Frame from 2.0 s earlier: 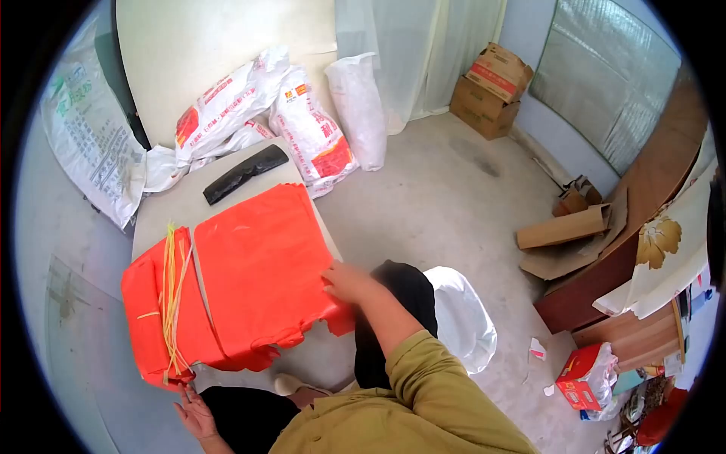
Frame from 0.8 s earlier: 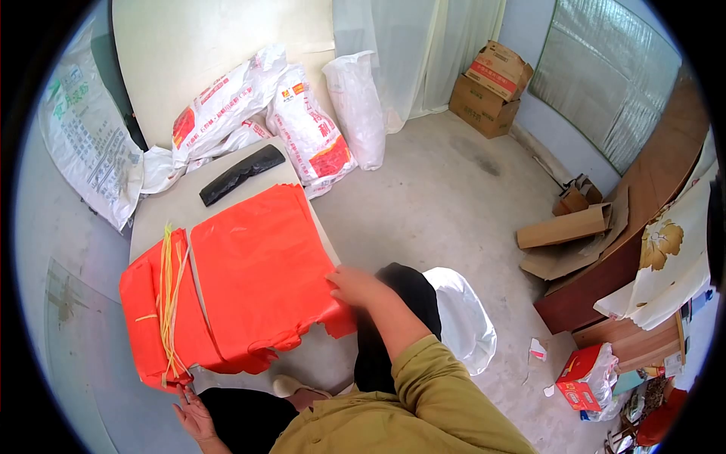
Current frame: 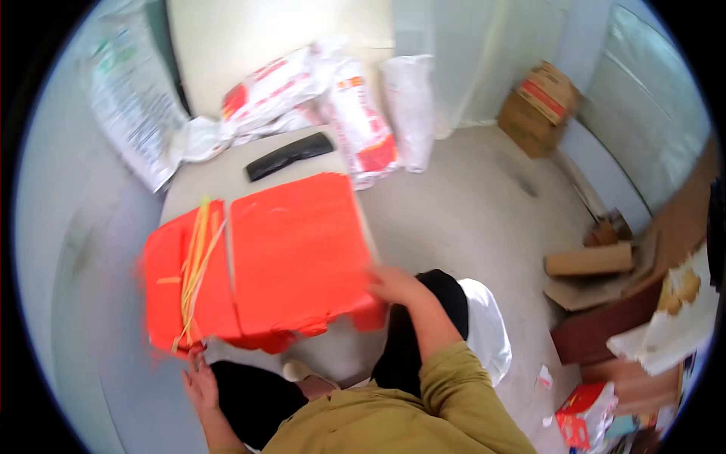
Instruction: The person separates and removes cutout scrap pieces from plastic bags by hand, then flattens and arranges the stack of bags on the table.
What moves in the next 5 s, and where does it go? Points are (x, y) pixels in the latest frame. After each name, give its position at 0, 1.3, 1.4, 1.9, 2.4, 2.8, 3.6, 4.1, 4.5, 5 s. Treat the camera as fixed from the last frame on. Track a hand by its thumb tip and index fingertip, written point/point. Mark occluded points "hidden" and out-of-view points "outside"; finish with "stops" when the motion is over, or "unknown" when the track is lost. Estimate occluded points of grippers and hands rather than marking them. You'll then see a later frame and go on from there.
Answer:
wide stack of red plastic bags: (301, 257) (287, 260) (287, 259) (278, 261) (278, 265) (278, 268) (284, 261) (285, 263) (291, 261) (295, 261)
left hand: (181, 367)/(189, 350) (178, 370)/(186, 353) (177, 369)/(186, 352) (178, 369)/(187, 352) (178, 368)/(187, 350) (179, 367)/(189, 350) (180, 360)/(191, 344) (279, 321)/(299, 319) (297, 320)/(306, 323) (285, 320)/(299, 327)
right hand: (371, 287)/(369, 271) (375, 284)/(376, 275) (376, 284)/(376, 272) (334, 310)/(328, 285) unknown

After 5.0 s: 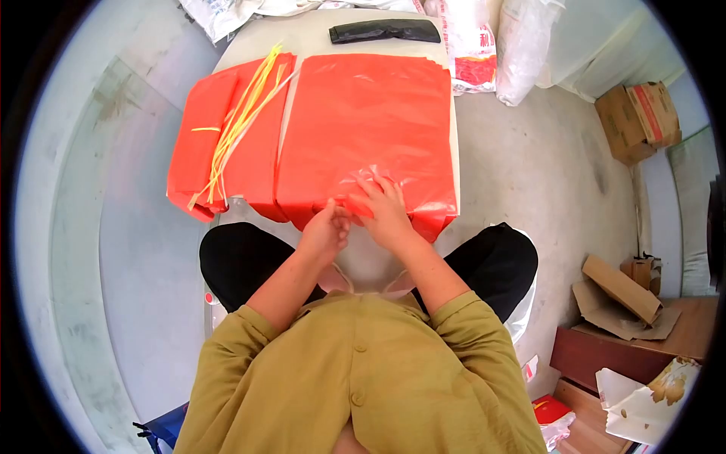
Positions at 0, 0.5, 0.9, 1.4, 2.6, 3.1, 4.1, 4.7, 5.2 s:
wide stack of red plastic bags: (368, 136) (370, 136) (367, 134) (364, 134) (360, 134) (361, 139) (363, 134) (349, 107) (342, 112)
left hand: (333, 200)/(347, 213) (339, 201)/(352, 216) (335, 205)/(350, 217) (310, 211)/(320, 208) (291, 213)/(278, 196) (287, 231)/(277, 210) (274, 199)/(281, 191) (306, 144)/(309, 145) (300, 149)/(305, 148)
right hand: (361, 215)/(353, 196) (364, 221)/(350, 200) (361, 220)/(348, 200) (360, 203)/(357, 180) (360, 197)/(361, 179) (351, 218)/(348, 205) (307, 208)/(303, 203) (328, 122)/(331, 109) (245, 237)/(219, 231)

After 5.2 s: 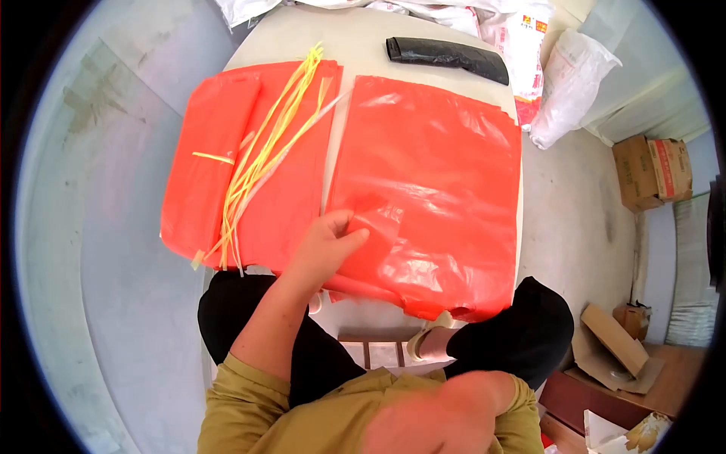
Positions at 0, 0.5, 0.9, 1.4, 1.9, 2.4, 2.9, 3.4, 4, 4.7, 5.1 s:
wide stack of red plastic bags: (425, 188) (420, 197) (418, 200) (418, 202) (414, 207) (409, 208) (410, 207) (411, 206) (408, 213) stops
left hand: (364, 232)/(368, 228) (363, 249)/(369, 240) (358, 238)/(367, 239) (350, 231)/(356, 235) (355, 230)/(358, 238) (352, 231)/(357, 236) (356, 235)/(359, 241) (356, 232)/(364, 236) (354, 233)/(361, 242) (353, 241)/(365, 244) (357, 245)/(363, 246)
right hand: outside (388, 240)/(384, 231) (384, 237)/(385, 230) (389, 248)/(389, 249) (378, 292)/(379, 286) (383, 281)/(383, 278) (381, 299)/(388, 305) (386, 241)/(391, 253) (381, 290)/(387, 291) (387, 262)/(385, 270) (388, 267)/(390, 278)

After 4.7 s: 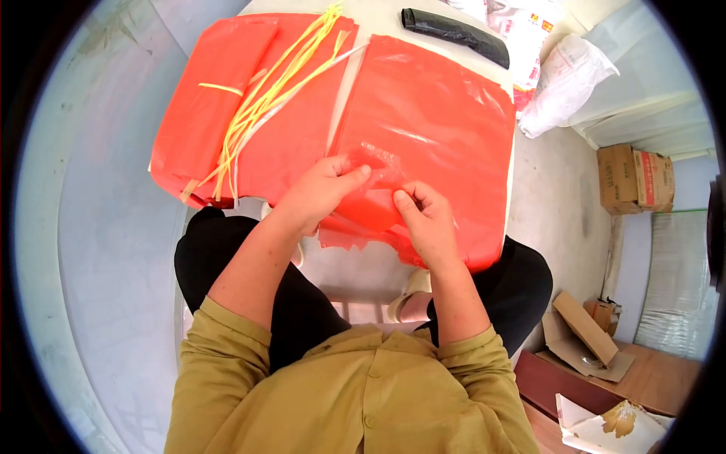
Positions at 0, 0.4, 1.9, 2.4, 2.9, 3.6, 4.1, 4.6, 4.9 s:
left hand: (368, 166)/(376, 174) (368, 173)/(370, 179) (367, 166)/(373, 175) (371, 172)/(375, 181) (367, 165)/(374, 175) (367, 167)/(373, 176) (368, 171)/(365, 185) (369, 169)/(376, 177) (369, 173)/(372, 182)
right hand: (397, 192)/(393, 201) (396, 198)/(395, 211) (395, 206)/(393, 210) (393, 200)/(389, 213) (395, 201)/(391, 208) (392, 194)/(392, 202) (398, 204)/(396, 220) (392, 204)/(391, 213) (388, 219)/(388, 228)

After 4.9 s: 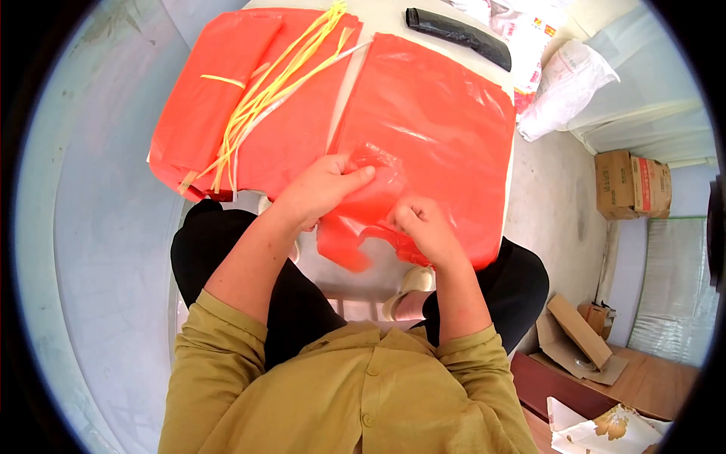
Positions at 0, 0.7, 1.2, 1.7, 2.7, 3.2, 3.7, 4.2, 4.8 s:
left hand: (370, 169)/(373, 178) (369, 163)/(376, 173) (376, 174)/(377, 175) (371, 171)/(373, 172) (373, 167)/(377, 170) (376, 182)/(366, 178) (364, 162)/(367, 176) (374, 170)/(366, 184) (365, 161)/(368, 176)
right hand: (388, 215)/(387, 224) (386, 228)/(384, 226) (393, 198)/(386, 194) (390, 206)/(393, 194) (390, 206)/(389, 203) (391, 191)/(394, 205) (396, 189)/(394, 201) (395, 201)/(400, 216) (394, 205)/(393, 217)

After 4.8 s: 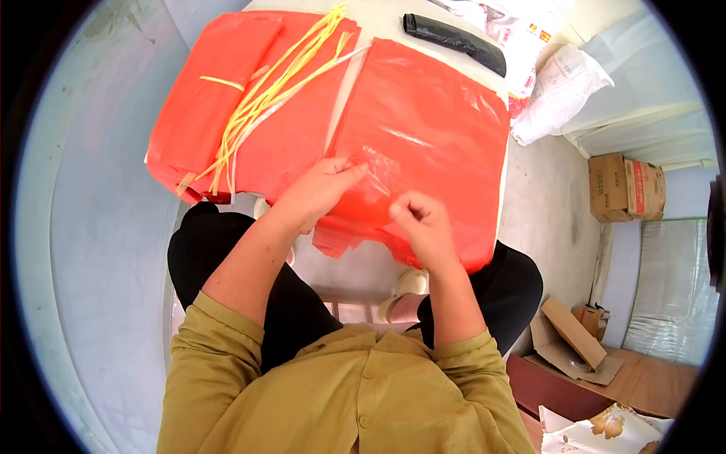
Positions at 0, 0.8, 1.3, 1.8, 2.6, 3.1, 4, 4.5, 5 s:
right hand: (391, 208)/(391, 220) (391, 191)/(389, 202) (393, 199)/(399, 217) (390, 205)/(392, 218) (393, 190)/(393, 204) (392, 192)/(393, 208) (395, 201)/(392, 214) (389, 196)/(390, 212) (397, 209)/(399, 221)

